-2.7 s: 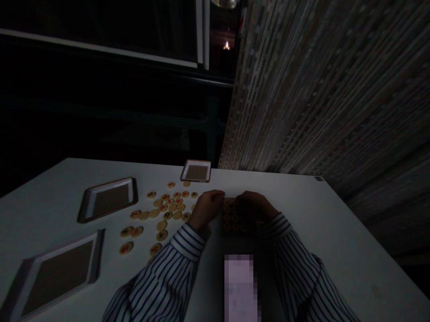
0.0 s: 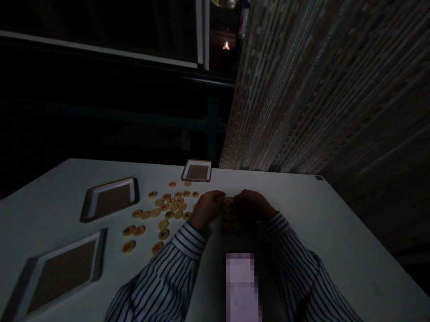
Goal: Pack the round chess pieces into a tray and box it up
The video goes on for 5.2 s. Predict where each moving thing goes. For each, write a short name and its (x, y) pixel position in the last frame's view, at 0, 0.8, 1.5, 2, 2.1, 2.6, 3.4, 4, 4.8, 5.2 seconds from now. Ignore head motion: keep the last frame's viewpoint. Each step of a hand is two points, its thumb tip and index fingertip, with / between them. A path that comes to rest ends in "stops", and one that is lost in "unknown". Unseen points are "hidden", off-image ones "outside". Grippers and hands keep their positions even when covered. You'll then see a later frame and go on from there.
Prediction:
left hand: (223, 197)/(226, 195) (223, 197)/(226, 196) (222, 204)/(225, 200) (224, 232)/(224, 219) (224, 234)/(224, 221) (225, 238)/(228, 225) (227, 240)/(229, 226) (226, 240)/(228, 226) stops
right hand: (238, 203)/(235, 200) (238, 204)/(235, 201) (256, 210)/(251, 202) (256, 231)/(251, 214) (254, 232)/(250, 215) (256, 230)/(251, 216) stops

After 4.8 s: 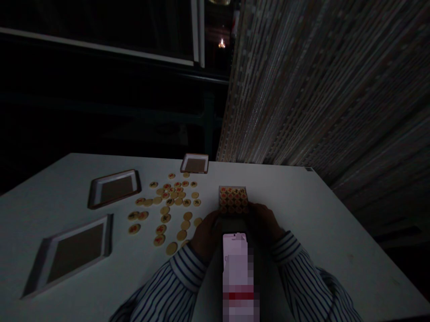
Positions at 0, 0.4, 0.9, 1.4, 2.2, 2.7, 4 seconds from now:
left hand: (221, 221)/(223, 211) (219, 221)/(222, 211) (210, 216)/(211, 208) (173, 209)/(173, 201) (132, 199)/(135, 190) (146, 202)/(151, 194) (146, 200)/(150, 191)
right hand: (247, 215)/(244, 204) (246, 214)/(244, 204) (252, 210)/(253, 199) (245, 203)/(244, 194) (215, 199)/(214, 199) (182, 188)/(181, 186) (166, 181)/(165, 176)

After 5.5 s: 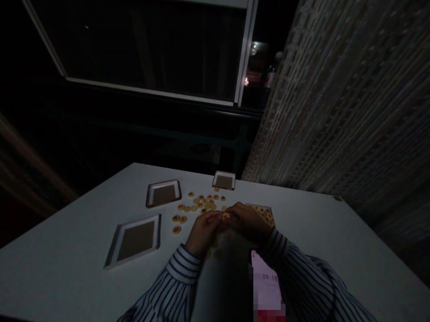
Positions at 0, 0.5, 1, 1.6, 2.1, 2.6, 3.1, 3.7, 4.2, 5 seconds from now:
round wooden chess piece with red character: (226, 216) (234, 218) (240, 213) (244, 212) (244, 211) (244, 211) (249, 208) (263, 205) (265, 203) (270, 198)
left hand: (224, 216)/(225, 214) (232, 219)/(233, 216) (241, 215)/(238, 211) (243, 212)/(243, 207) (243, 212)/(242, 209) (243, 212)/(242, 208) (248, 210)/(247, 206) (261, 205)/(259, 202) (262, 204)/(260, 202) (251, 216)/(250, 211)
right hand: (226, 221)/(224, 216) (235, 219)/(233, 217) (244, 216)/(239, 213) (248, 215)/(244, 210) (248, 216)/(244, 210) (247, 215)/(243, 210) (250, 214)/(248, 208) (264, 209)/(260, 204) (266, 209)/(263, 203) (272, 203)/(269, 196)

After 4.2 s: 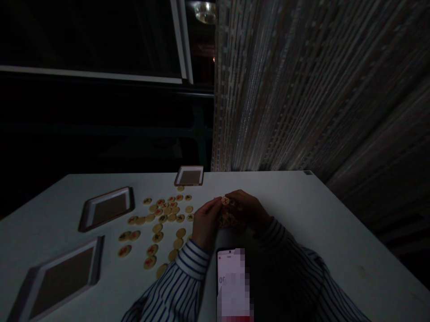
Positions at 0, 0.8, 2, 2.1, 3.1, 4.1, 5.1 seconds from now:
round wooden chess piece with red character: (225, 200) (235, 191) (234, 199) (235, 199) (234, 199) (234, 200) hidden
left hand: (222, 202)/(222, 198) (217, 215)/(217, 209) stops
right hand: (226, 208)/(224, 201) (237, 196)/(235, 189) (235, 201)/(234, 199) stops

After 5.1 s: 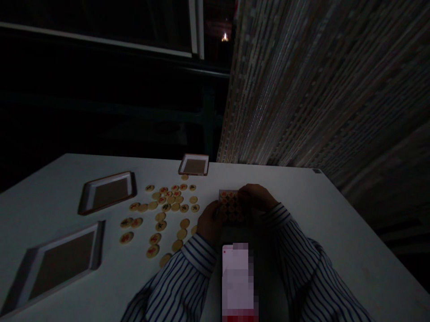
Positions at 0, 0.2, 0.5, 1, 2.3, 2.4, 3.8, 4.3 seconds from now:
left hand: (222, 209)/(222, 203) (222, 210)/(221, 203) (222, 209)/(221, 203) (222, 215)/(221, 207) (221, 228)/(223, 217) stops
right hand: (241, 196)/(239, 194) (241, 195)/(240, 193) (244, 192)/(241, 190) (252, 200)/(250, 192) (252, 222)/(247, 212) stops

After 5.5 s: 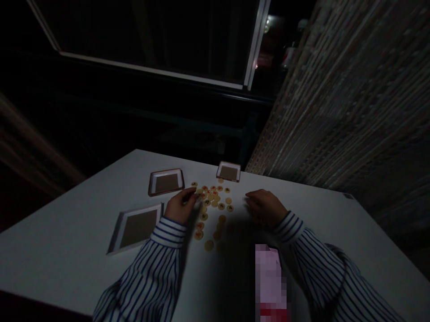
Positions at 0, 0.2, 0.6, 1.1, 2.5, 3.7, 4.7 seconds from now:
round wooden chess piece with red character: (205, 189) (205, 189) (204, 187) (204, 185) (209, 185) (238, 202) (256, 206)
left hand: (197, 195)/(196, 190) (195, 192)/(196, 187) (199, 187)/(202, 182) (197, 189)/(202, 181) (208, 185)/(208, 183) (240, 202)/(238, 199) (256, 204)/(257, 201)
right hand: (248, 201)/(245, 196) (236, 198)/(233, 193) (213, 191)/(214, 190) (203, 188)/(207, 188) (208, 188)/(210, 186) (239, 208)/(237, 201) (257, 210)/(254, 204)

